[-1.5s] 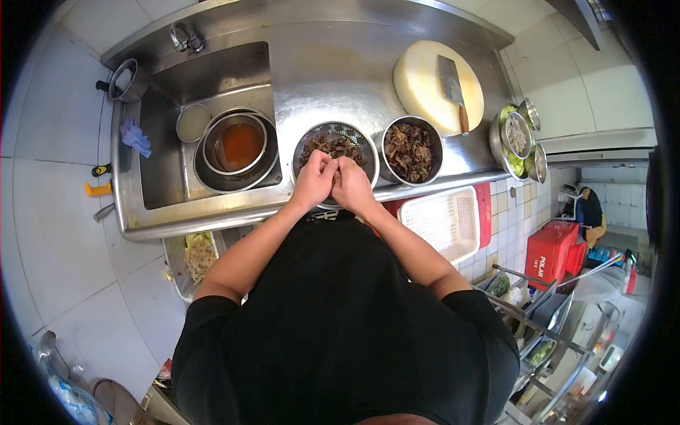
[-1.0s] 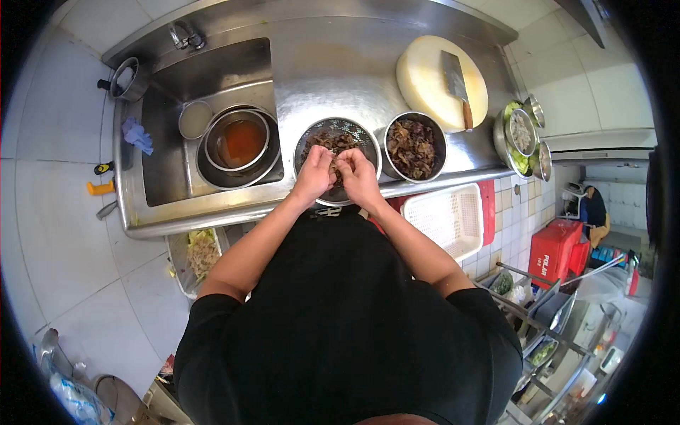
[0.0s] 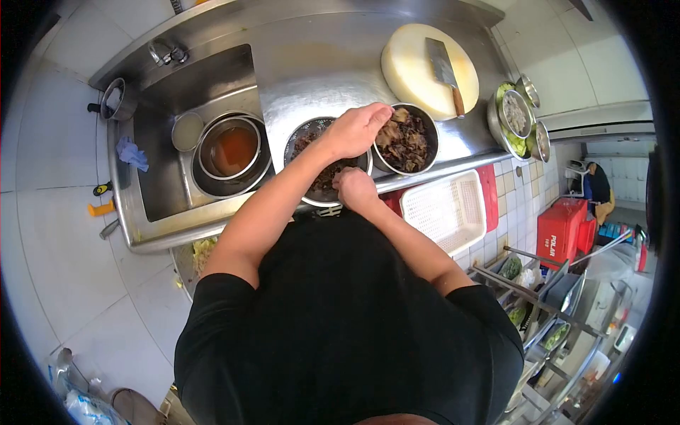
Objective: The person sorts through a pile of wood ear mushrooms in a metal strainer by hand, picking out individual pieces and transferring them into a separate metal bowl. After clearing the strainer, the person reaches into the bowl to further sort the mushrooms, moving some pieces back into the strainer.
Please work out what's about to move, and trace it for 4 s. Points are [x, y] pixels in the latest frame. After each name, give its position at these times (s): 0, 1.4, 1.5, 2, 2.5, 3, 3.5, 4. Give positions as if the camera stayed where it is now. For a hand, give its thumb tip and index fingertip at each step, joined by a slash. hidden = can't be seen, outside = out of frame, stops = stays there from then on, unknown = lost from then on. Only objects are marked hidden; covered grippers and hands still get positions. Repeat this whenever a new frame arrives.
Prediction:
wood ear mushroom piece: hidden [336, 148] [338, 143] [322, 145] [323, 151] [327, 150] hidden hidden
left hand: [385, 112]/[384, 110] [329, 142]/[323, 142] [328, 142]/[325, 143] [317, 148]/[315, 152] [322, 149]/[325, 149] [327, 154]/[332, 142] [327, 188]/[329, 181] [320, 130]/[321, 122]
right hand: [335, 185]/[339, 184] [341, 158]/[345, 152] [344, 152]/[348, 145] [327, 149]/[329, 142] [328, 152]/[331, 146] [333, 150]/[335, 149] [334, 185]/[339, 187] [344, 188]/[349, 184]

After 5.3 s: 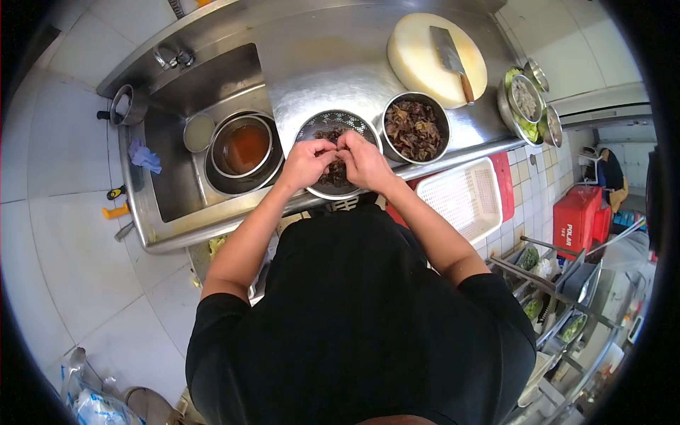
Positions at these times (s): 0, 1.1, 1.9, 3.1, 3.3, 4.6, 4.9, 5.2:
pile of wood ear mushrooms: [336, 170] [336, 154] [328, 153] [327, 164] stops
left hand: [337, 154]/[338, 154] [326, 165]/[327, 143] [316, 162]/[315, 151] [314, 147]/[316, 142] [313, 150]/[316, 142] [317, 140]/[316, 137] [328, 151]/[328, 145] [322, 161]/[321, 156]
right hand: [342, 152]/[342, 145] [345, 166]/[349, 148] [342, 168]/[345, 165] [342, 169]/[345, 165] [337, 156]/[338, 152] [420, 135]/[416, 126] [343, 177]/[345, 169] [343, 168]/[344, 165]

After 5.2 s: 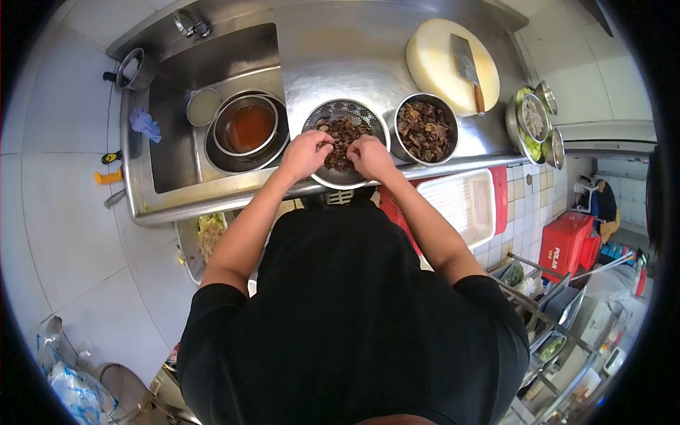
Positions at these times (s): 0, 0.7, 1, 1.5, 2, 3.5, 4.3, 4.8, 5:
wood ear mushroom piece: hidden [348, 137] [352, 128] [357, 126] [358, 123] hidden hidden hidden hidden
wood ear mushroom piece: hidden hidden hidden hidden hidden [343, 128] [349, 126] [357, 122] [350, 116]
left hand: [331, 147]/[330, 142] [343, 144]/[345, 134] [345, 129]/[346, 117] [354, 131]/[354, 121] [351, 123]/[354, 118] [348, 136]/[350, 126] [344, 131]/[345, 125] [338, 123]/[345, 118] [336, 124]/[338, 116]
right hand: [349, 158]/[351, 156] [351, 138]/[349, 141] [360, 130]/[362, 131] [364, 125]/[364, 127] [362, 121]/[360, 123] [378, 146]/[380, 135] [359, 133]/[363, 128] [348, 132]/[354, 124] [358, 124]/[357, 115]

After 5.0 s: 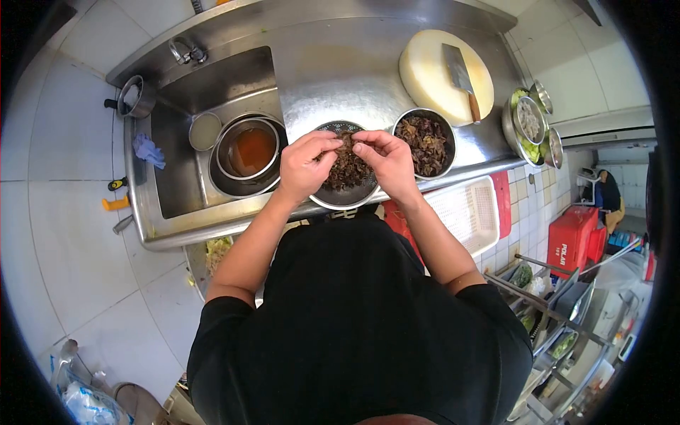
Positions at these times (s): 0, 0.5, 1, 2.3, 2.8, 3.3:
wood ear mushroom piece: [347, 141] [350, 148] [353, 161] hidden hidden hidden
left hand: [334, 150]/[336, 143] [343, 150]/[342, 145] [343, 155]/[344, 150] [326, 144]/[331, 133] [335, 175]/[332, 146] [328, 150]/[331, 138]
right hand: [355, 148]/[354, 140] [355, 155]/[355, 145] [363, 147]/[357, 148] [354, 149]/[360, 140] [349, 181]/[358, 154] [361, 162]/[359, 152]

